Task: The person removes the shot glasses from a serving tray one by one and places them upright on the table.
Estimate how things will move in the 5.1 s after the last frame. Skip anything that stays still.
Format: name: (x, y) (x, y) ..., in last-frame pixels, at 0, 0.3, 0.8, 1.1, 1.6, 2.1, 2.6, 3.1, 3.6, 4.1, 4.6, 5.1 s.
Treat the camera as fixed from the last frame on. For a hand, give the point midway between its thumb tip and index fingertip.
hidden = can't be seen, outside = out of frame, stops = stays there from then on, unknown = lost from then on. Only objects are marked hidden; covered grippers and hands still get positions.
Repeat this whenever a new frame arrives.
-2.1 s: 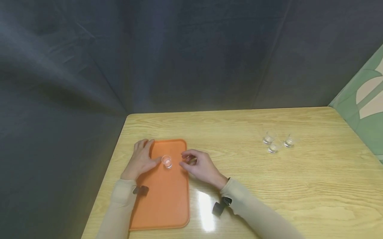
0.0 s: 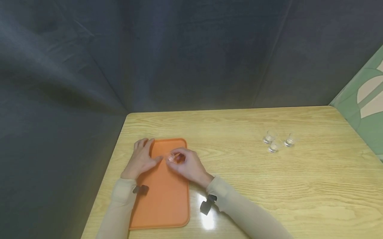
clear shot glass: (171, 160) (175, 161) (184, 163) (190, 163) (201, 162) (215, 161) (230, 159) (250, 157) (272, 151) (294, 143) (292, 144) (287, 145)
right hand: (173, 159) (178, 159) (186, 161) (191, 162) (204, 160) (218, 159) (234, 157) (256, 154) (279, 149) (301, 141) (299, 142) (294, 143)

